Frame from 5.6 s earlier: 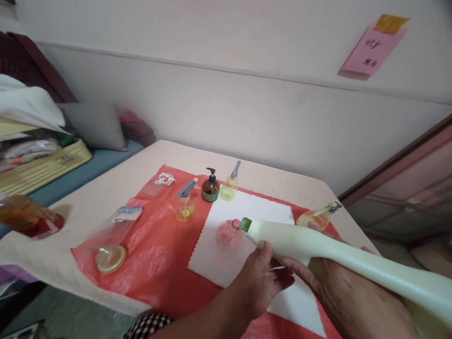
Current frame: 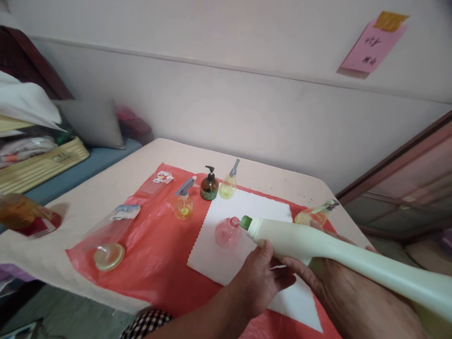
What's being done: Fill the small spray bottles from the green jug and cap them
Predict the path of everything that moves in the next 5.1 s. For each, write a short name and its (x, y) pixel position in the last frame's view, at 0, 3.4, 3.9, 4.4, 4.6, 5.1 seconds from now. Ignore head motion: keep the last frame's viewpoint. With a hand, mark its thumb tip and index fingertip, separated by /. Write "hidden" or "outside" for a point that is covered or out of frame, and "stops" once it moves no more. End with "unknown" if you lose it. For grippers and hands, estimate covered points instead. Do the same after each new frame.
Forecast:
pale green detergent jug: (341, 259) hidden hidden (262, 199) stops
left hand: (265, 238)/(286, 247) (285, 246)/(282, 243) (315, 297)/(310, 283) (290, 268)/(291, 268) (252, 223)/(250, 227) unknown

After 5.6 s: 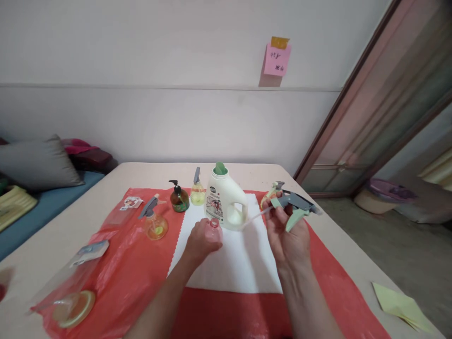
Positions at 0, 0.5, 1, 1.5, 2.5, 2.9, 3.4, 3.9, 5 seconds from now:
pink spray bottle: (213, 234) (232, 243) (228, 245) (228, 242) (228, 244) (233, 249) (227, 244) (225, 243) (224, 241)
gray spray head with green trigger: (295, 205) (290, 216) (243, 225) (247, 225) (244, 225) (247, 225) (226, 225) (223, 212) (226, 212)
left hand: (222, 234)/(215, 224) (237, 258)/(231, 232) (234, 260)/(225, 230) (224, 254)/(222, 229) (228, 261)/(224, 231) (236, 268)/(228, 239) (230, 259)/(223, 230) (230, 257)/(219, 226) (231, 250)/(218, 222)
right hand: (275, 204)/(283, 197) (267, 214)/(274, 200) (231, 233)/(232, 215) (232, 232)/(235, 217) (225, 233)/(230, 218) (230, 234)/(234, 219) (221, 229)/(227, 221) (219, 225)/(222, 218) (219, 226)/(218, 218)

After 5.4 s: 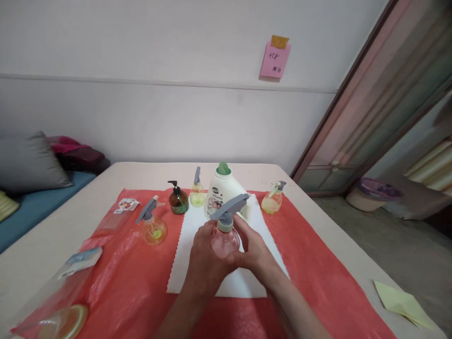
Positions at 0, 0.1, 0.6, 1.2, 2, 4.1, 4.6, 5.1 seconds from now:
pink spray bottle: (225, 245) (225, 248) (247, 295) (240, 274) (227, 279) (294, 206) stops
gray spray head with green trigger: (228, 210) (229, 209) (260, 238) (252, 232) (235, 235) (301, 189) stops
left hand: (235, 250)/(222, 222) (238, 258)/(226, 225) (265, 322)/(264, 258) (255, 290)/(251, 236) (245, 288)/(246, 244) (201, 224)/(198, 219) (156, 216)/(146, 214) (160, 216)/(146, 214)
right hand: (226, 258)/(221, 214) (249, 252)/(230, 218) (260, 263)/(242, 215) (242, 255)/(239, 202) (246, 254)/(233, 204) unknown

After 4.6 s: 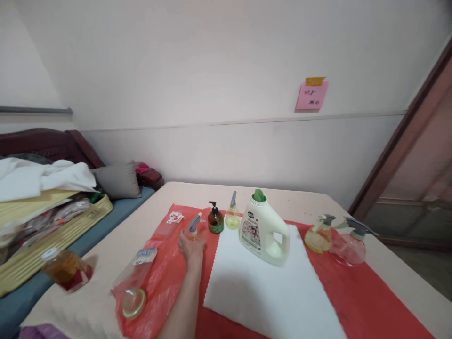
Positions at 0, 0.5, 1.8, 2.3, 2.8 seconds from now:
yellow spray bottle: (194, 241) (196, 237) (282, 314) (240, 260) (235, 259)
gray spray head with peach trigger: (194, 224) (191, 219) (339, 236) (310, 267) (302, 268)
left hand: (199, 229)/(192, 226) (203, 230)/(192, 225) outside/(285, 305) (242, 271)/(237, 248) (238, 255)/(222, 227)
right hand: (138, 279)/(147, 259) (209, 336)/(205, 321) (339, 249)/(320, 241) (307, 257)/(313, 256) (260, 236)/(269, 229)

